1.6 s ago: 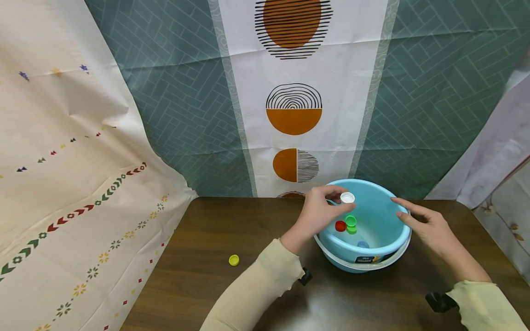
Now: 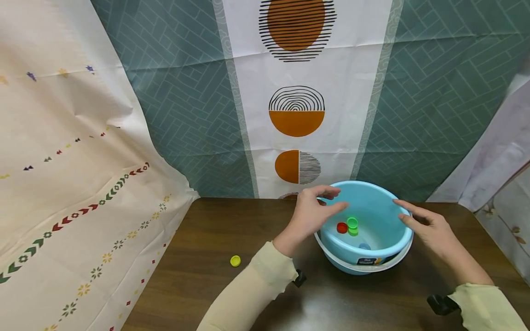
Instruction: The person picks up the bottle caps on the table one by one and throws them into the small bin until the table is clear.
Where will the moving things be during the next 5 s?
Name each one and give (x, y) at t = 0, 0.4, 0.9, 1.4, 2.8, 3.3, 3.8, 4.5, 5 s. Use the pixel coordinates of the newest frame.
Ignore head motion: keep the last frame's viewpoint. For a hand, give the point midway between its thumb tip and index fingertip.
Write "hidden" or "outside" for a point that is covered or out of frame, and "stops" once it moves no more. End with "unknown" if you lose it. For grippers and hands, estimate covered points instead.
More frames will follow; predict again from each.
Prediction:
yellow bottle cap: (236, 261) (236, 261) (236, 261) (236, 261) (236, 259) (237, 249) (242, 231) (260, 210) (273, 202)
left hand: (342, 198) (308, 199) (256, 210) (241, 237) (234, 263) (234, 252) (240, 233) (259, 211) (272, 203)

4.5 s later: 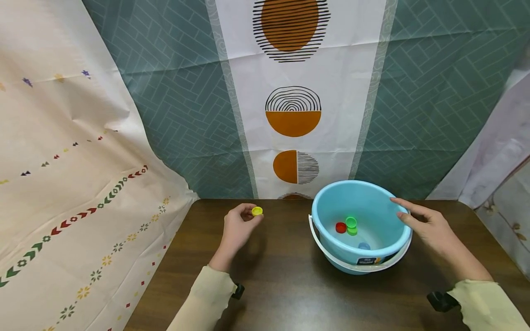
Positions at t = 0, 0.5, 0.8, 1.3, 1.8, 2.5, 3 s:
yellow bottle cap: (257, 211) (269, 203) (279, 198) (296, 191) (312, 189) (334, 191) (343, 196)
left hand: (257, 212) (269, 204) (279, 199) (297, 193) (314, 189) (335, 192) (345, 197)

